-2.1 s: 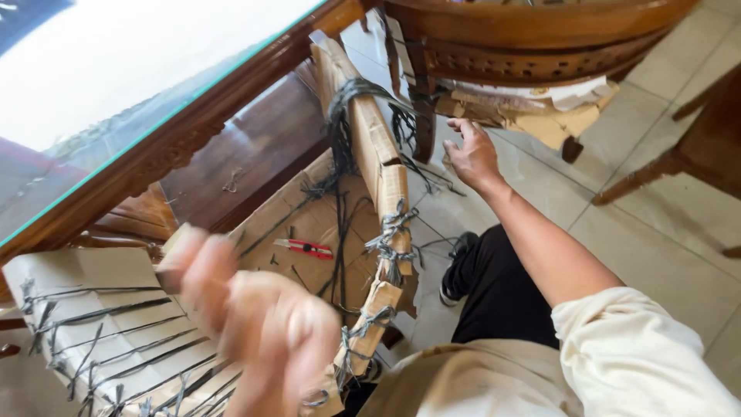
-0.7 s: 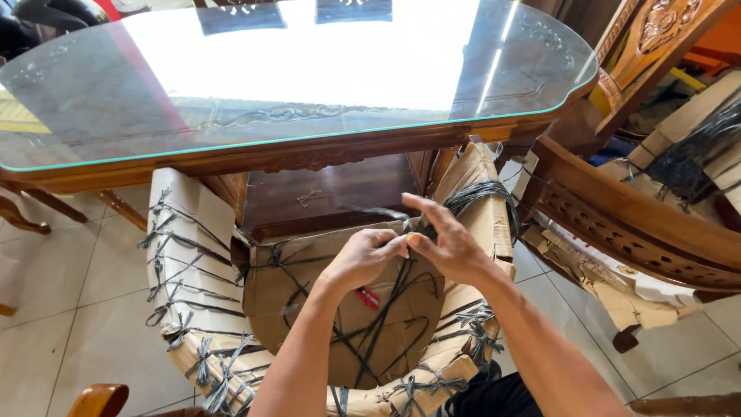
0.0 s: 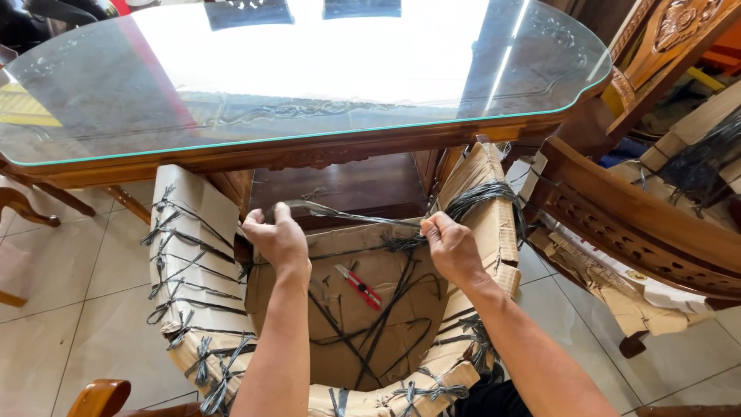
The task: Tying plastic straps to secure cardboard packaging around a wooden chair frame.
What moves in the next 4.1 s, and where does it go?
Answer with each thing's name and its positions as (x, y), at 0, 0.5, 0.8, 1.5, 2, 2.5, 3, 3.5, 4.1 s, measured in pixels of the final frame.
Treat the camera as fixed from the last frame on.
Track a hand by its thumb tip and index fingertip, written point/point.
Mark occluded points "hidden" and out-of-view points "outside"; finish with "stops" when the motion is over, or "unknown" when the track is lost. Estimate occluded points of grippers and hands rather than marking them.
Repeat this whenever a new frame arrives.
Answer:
dark plastic strap: (345, 215) (403, 240) (404, 241) (404, 240) (406, 241) (407, 240) (403, 234) (403, 234) (409, 236)
left hand: (272, 204)/(267, 209) (403, 232)/(403, 239) (399, 238)/(393, 242) (398, 236)/(396, 240) (400, 240)/(398, 241) (400, 237)/(396, 242) (395, 233)/(391, 241) (392, 230)/(389, 241) (396, 237)/(392, 241)
right hand: (425, 222)/(425, 232) (406, 239)/(407, 236) (412, 233)/(413, 233) (411, 230)/(413, 231) (413, 227)/(420, 245) (415, 227)/(418, 238) (415, 226)/(418, 229) (416, 222)/(425, 242) (422, 218)/(428, 234)

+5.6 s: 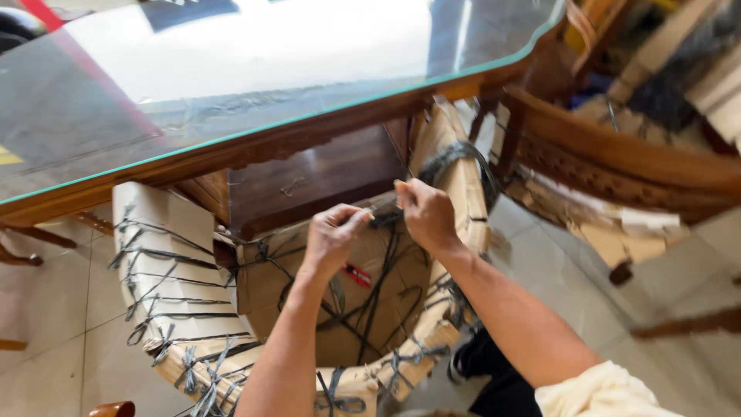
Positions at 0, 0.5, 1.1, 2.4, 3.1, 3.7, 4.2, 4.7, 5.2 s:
dark plastic strap: (384, 213) (395, 243) hidden (508, 229) (499, 222) (495, 223) (503, 224) (486, 221) (487, 224)
left hand: (368, 215)/(369, 217) (369, 254)/(367, 256) (404, 290)/(408, 292) (497, 225)/(499, 226) (497, 234)/(499, 230) (491, 224)/(491, 224) (492, 228)/(493, 228) (491, 227)/(493, 226) (487, 221)/(487, 224)
right hand: (397, 184)/(405, 200) (540, 233)/(527, 234) (453, 309)/(448, 289) (517, 243)/(512, 253) (515, 209)/(502, 203) (504, 212)/(496, 226) (526, 208)/(511, 220) (497, 219)/(488, 211) (493, 231)/(494, 226)

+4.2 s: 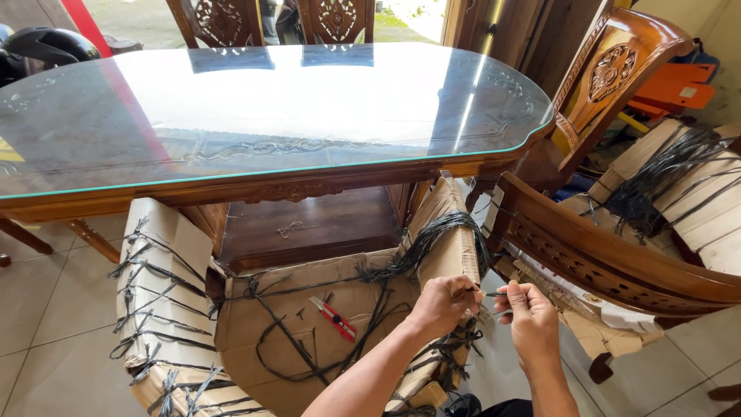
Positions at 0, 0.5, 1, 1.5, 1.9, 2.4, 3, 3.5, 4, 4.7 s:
dark plastic strap: (491, 294) (477, 289) (477, 292) (475, 291) (472, 297) (470, 300) (463, 297) (471, 298) (474, 306) (499, 312)
left hand: (481, 297)/(481, 297) (480, 296)/(482, 295) (478, 289)/(477, 292) (475, 286)/(474, 288) (474, 285)/(470, 287) (474, 280)/(466, 297) (456, 272)/(449, 269) (481, 303)/(464, 295) (456, 295)/(451, 301) (483, 311)/(484, 305)
right hand: (513, 282)/(499, 292) (487, 289)/(479, 280) (482, 300)/(483, 295) (480, 295)/(479, 296) (469, 303)/(476, 300) (472, 307)/(475, 294) (473, 293)/(471, 306) (475, 287)/(466, 298) (491, 302)/(490, 320) (515, 308)/(509, 326)

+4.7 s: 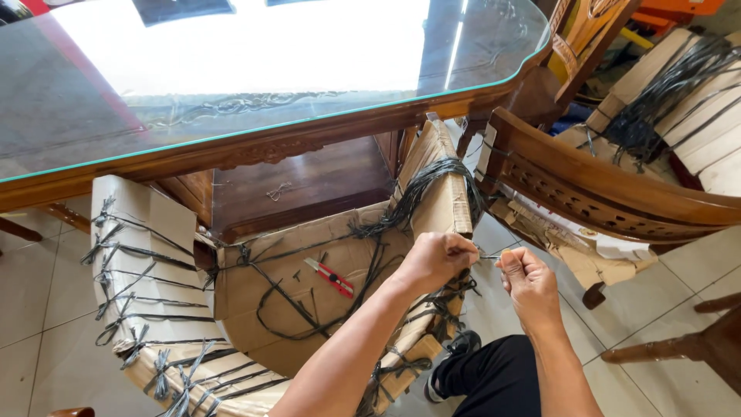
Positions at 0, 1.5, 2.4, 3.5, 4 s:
dark plastic strap: (490, 256) (468, 250) (466, 239) (470, 251) (470, 246)
left hand: (474, 256)/(474, 250) (467, 243)/(455, 228) (461, 254)/(458, 222) (462, 264)/(458, 249) (459, 264)/(458, 253)
right hand: (506, 250)/(500, 268) (472, 251)/(475, 250) (473, 254)/(473, 246) (474, 248)/(468, 258) (472, 247)/(468, 255)

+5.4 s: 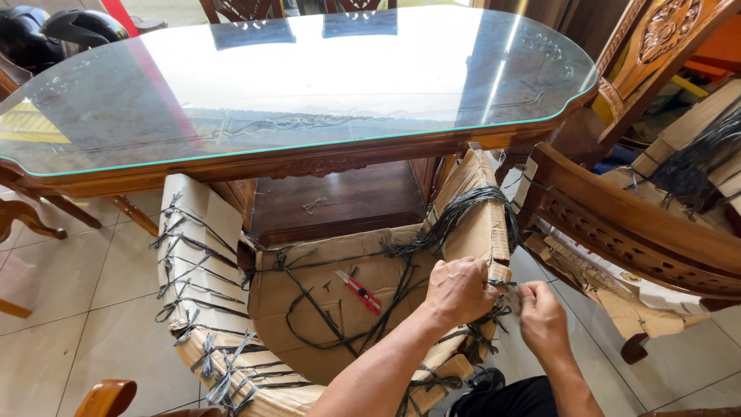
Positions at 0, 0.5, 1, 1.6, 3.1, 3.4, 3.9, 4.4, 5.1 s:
dark plastic strap: (502, 285) (451, 307) (451, 307) (451, 307) (451, 307) hidden hidden hidden hidden
bundle of dark plastic straps: (469, 200) (469, 200) (469, 200) (469, 200) (471, 211) (472, 267) (475, 288) stops
dark plastic strap: hidden hidden hidden hidden hidden hidden hidden (515, 317) (485, 260)
left hand: (493, 288)/(482, 280) (527, 318)/(523, 300) (520, 351)/(520, 320) (521, 345)/(515, 320) (432, 272)/(424, 248) (455, 301)/(442, 240) (445, 304)/(444, 268) (453, 310)/(455, 293) (453, 267)/(458, 276)

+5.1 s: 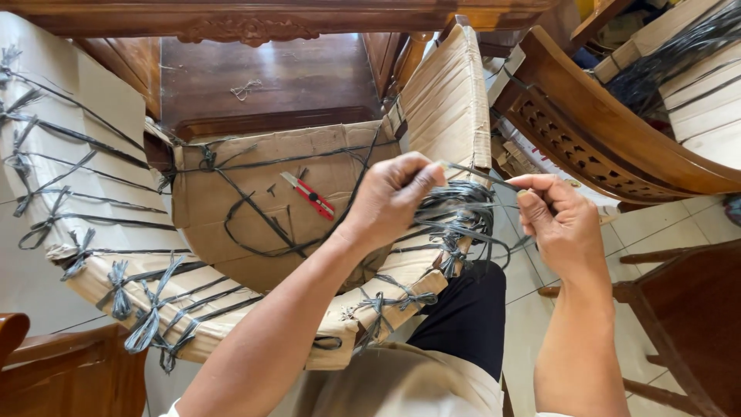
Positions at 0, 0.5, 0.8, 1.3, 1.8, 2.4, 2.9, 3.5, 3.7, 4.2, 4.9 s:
dark plastic strap: (480, 175) (463, 142) (469, 146) (459, 148) (462, 188) hidden hidden (401, 167) (370, 189) (382, 173) (387, 123)
left hand: (445, 181)/(446, 191) (418, 151)/(425, 152) (418, 153)/(428, 156) (373, 126)/(372, 136) (454, 188)/(455, 177) (467, 168)/(462, 168) (454, 168)/(445, 169) (381, 162)/(381, 165) (361, 169)/(359, 172) (386, 179)/(383, 180) (357, 88)/(341, 106)
right hand: (518, 194)/(515, 188) (522, 191)/(512, 180) (501, 195)/(503, 171) (549, 174)/(539, 182) (465, 189)/(466, 183) unknown

